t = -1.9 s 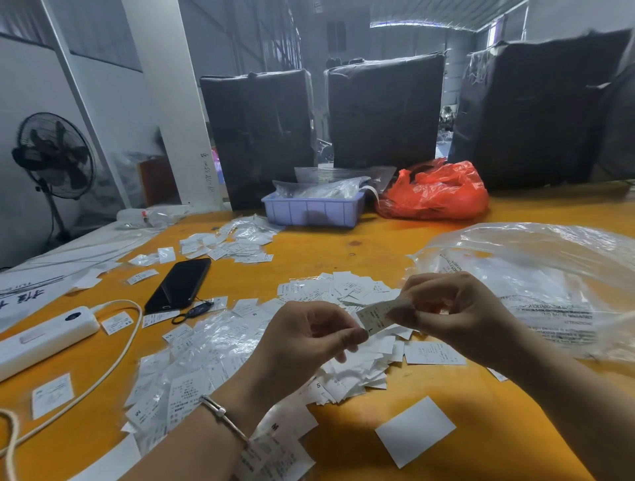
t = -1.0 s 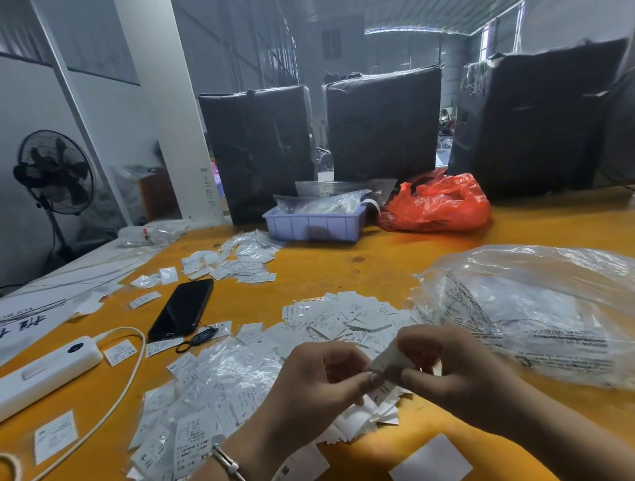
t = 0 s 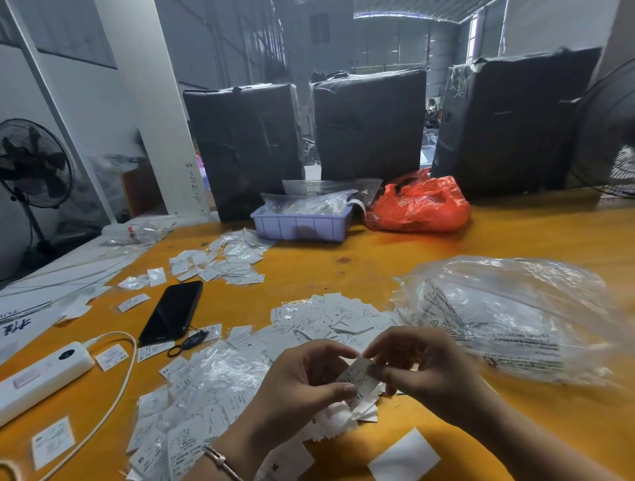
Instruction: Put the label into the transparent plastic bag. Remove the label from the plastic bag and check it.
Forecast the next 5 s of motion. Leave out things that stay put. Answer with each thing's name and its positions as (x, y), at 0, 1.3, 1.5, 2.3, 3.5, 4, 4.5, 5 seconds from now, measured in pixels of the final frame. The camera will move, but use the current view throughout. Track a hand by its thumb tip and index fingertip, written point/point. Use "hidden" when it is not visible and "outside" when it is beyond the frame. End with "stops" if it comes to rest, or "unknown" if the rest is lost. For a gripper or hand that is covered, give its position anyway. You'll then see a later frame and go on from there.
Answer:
white printed label: (359, 377) (343, 360) (344, 356) (345, 362) (340, 367) (347, 370) (340, 370) (349, 375)
small transparent plastic bag: (357, 379) (344, 361) (346, 357) (346, 363) (342, 368) (348, 371) (343, 371) (350, 376)
left hand: (356, 387)/(357, 353) (343, 362)/(338, 360) (343, 364)/(341, 350) (350, 372)/(355, 366) (349, 366)/(346, 340) (355, 375)/(350, 345) (349, 374)/(350, 343) (350, 381)/(352, 352)
right hand: (368, 367)/(366, 358) (369, 355)/(372, 358) (361, 367)/(364, 369) (364, 370)/(358, 347) (361, 363)/(363, 364) (365, 358)/(371, 370) (362, 367)/(360, 366) (369, 364)/(368, 368)

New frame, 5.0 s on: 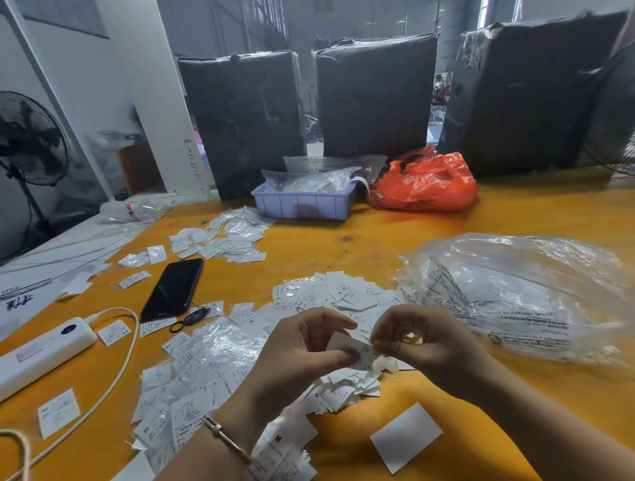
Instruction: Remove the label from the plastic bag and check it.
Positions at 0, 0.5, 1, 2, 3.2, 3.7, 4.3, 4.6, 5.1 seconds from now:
white printed label: (352, 351) (352, 353) (355, 349) (347, 332) (397, 295) (375, 312) (393, 302) (391, 300) (391, 314)
small transparent plastic bag: (353, 352) (354, 354) (357, 350) (351, 332) (347, 329) (351, 336) (353, 348) (352, 340) (351, 339)
left hand: (353, 357)/(356, 328) (355, 359)/(357, 334) (354, 357)/(356, 336) (348, 331)/(357, 325) (347, 338)/(337, 288) (357, 347)/(351, 302) (356, 347)/(356, 353) (361, 348)/(357, 350) (365, 353)/(363, 352)
right hand: (373, 341)/(372, 345) (378, 332)/(372, 320) (374, 328)/(377, 343) (375, 314)/(370, 315) (394, 309)/(391, 288) (373, 326)/(375, 335) (388, 311)/(375, 287) (397, 304)/(392, 303) (381, 320)/(384, 322)

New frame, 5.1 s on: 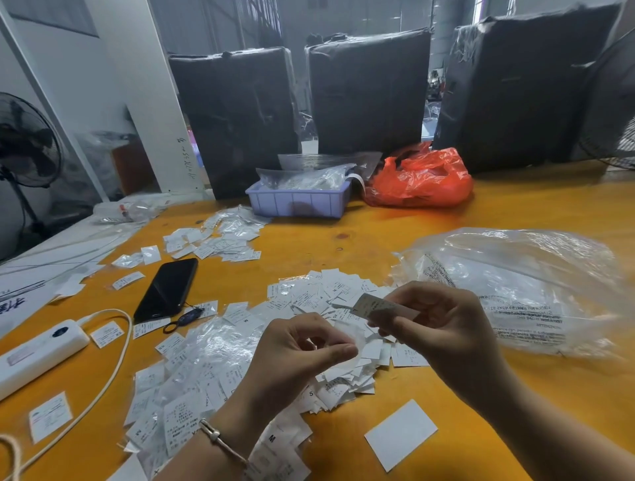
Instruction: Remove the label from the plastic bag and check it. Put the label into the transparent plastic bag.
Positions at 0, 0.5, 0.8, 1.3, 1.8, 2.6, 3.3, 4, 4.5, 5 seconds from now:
white printed label: (384, 310) (382, 321) (381, 324) (380, 323) (380, 347) (357, 345) (314, 345) hidden hidden hidden
small transparent plastic bag: (344, 336) (347, 340) (349, 342) (350, 345) (356, 355) (356, 347) (314, 345) hidden hidden hidden
left hand: (359, 350)/(356, 349) (358, 350)/(357, 348) (360, 353)/(358, 348) (362, 356)/(361, 353) (367, 363)/(363, 360) (359, 348)/(358, 347) (317, 320)/(329, 323) (273, 328)/(291, 323) (309, 321)/(324, 321) (335, 329)/(348, 329)
right hand: (374, 317)/(377, 319) (377, 327)/(372, 328) (378, 329)/(375, 333) (381, 327)/(371, 329) (384, 343)/(380, 352) (371, 321)/(364, 306) (436, 288)/(423, 283) (468, 286)/(464, 287) (473, 283)/(466, 284) (458, 262)/(458, 266)

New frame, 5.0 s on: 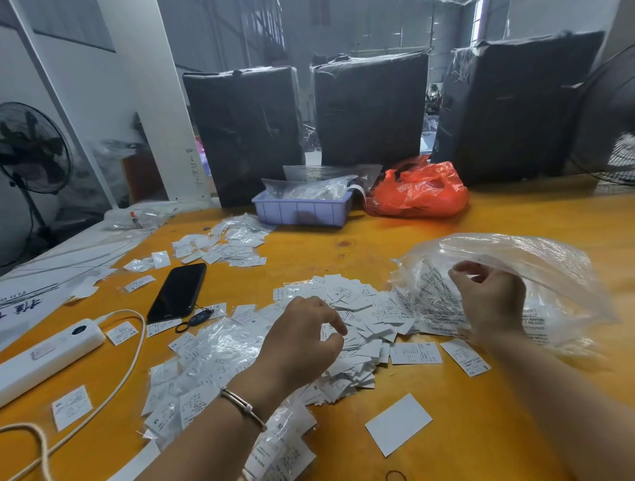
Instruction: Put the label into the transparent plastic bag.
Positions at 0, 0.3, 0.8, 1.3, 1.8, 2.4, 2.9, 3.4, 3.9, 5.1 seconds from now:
white printed label: (416, 353) (416, 353) (416, 353) (411, 357) (400, 322) (384, 305) (389, 287) (391, 291) (387, 302) (372, 328)
small transparent plastic bag: (451, 281) (369, 315) (365, 323) (338, 324) (343, 326) (356, 337) (352, 326) (351, 325) (351, 326) (357, 338)
left hand: (338, 329)/(350, 329) (367, 326)/(357, 309) (352, 331)/(348, 334) (336, 329)/(334, 325) (348, 327)/(343, 322) (349, 335)/(358, 336) (357, 332)/(353, 330) (357, 330)/(352, 327) (358, 330)/(353, 329) (366, 338)/(364, 341)
right hand: (451, 269)/(452, 272) (387, 302)/(388, 301) (383, 311)/(380, 309) (402, 365)/(408, 349) (397, 325)/(386, 297) (391, 300)/(390, 297) (397, 292)/(408, 243) (399, 295)/(406, 251) (401, 302)/(395, 266) (374, 328)/(365, 314)

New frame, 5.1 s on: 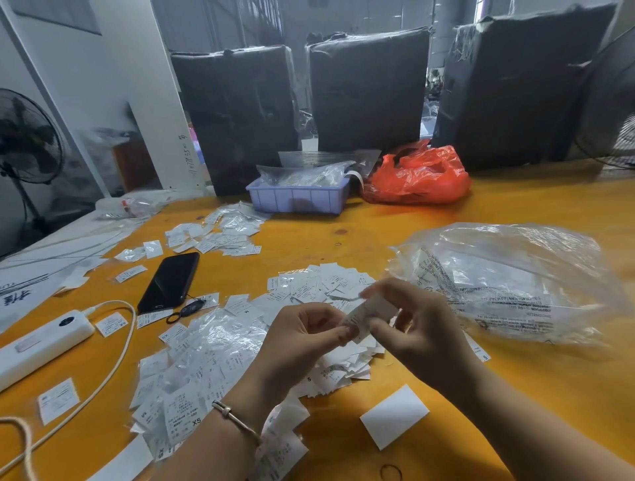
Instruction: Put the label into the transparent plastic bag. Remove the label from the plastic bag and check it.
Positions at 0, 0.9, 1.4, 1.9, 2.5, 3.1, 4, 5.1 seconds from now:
white printed label: (367, 317) (353, 347) (268, 353) hidden hidden hidden hidden hidden
small transparent plastic bag: (351, 328) (353, 345) (268, 353) hidden hidden hidden hidden hidden
white label marked M: hidden hidden hidden hidden hidden (382, 311) (378, 290) (381, 265)
small transparent plastic bag: hidden hidden hidden hidden (365, 299) (325, 292) (321, 296) (353, 313)
left hand: (361, 328)/(359, 331) (350, 319)/(352, 309) (286, 319)/(288, 324) (288, 308)/(285, 308) (366, 311)/(359, 288) (331, 300)/(318, 300) (324, 302)/(322, 298) (356, 322)/(358, 317)
right hand: (369, 318)/(360, 303) (381, 291)/(370, 280) (478, 286)/(464, 269) (469, 265)/(471, 276) (370, 289)/(357, 291) (369, 314)/(360, 305) (390, 293)/(389, 278) (392, 268)/(382, 265)

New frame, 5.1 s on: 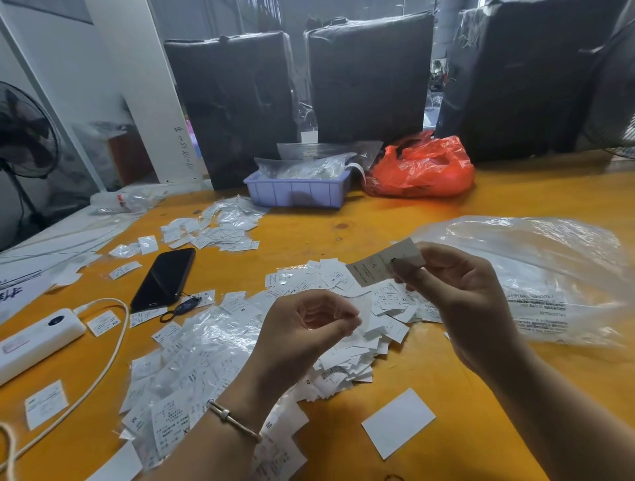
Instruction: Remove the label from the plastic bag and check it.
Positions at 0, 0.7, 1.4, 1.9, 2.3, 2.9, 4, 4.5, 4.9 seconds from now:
white label marked M: (385, 263) (380, 275) (381, 296) (401, 262) (373, 297) (388, 266) (388, 296) (391, 283) (367, 294)
small transparent plastic bag: (354, 312) (359, 315) (352, 319) (360, 309) (353, 318) (360, 321) (367, 335) (364, 320) (352, 320)
left hand: (357, 322)/(359, 317) (363, 326)/(364, 316) (351, 316)/(355, 297) (345, 307)/(352, 291) (349, 311)/(351, 295) (360, 327)/(362, 324) (368, 332)/(375, 330) (363, 317)/(373, 324) (354, 311)/(358, 309)
right hand: (396, 266)/(386, 262) (393, 273)/(383, 269) (395, 286)/(385, 293) (415, 264)/(398, 243) (370, 292)/(372, 308) (388, 278)/(384, 275) (411, 279)/(395, 303) (412, 270)/(401, 291) (363, 314)/(363, 314)

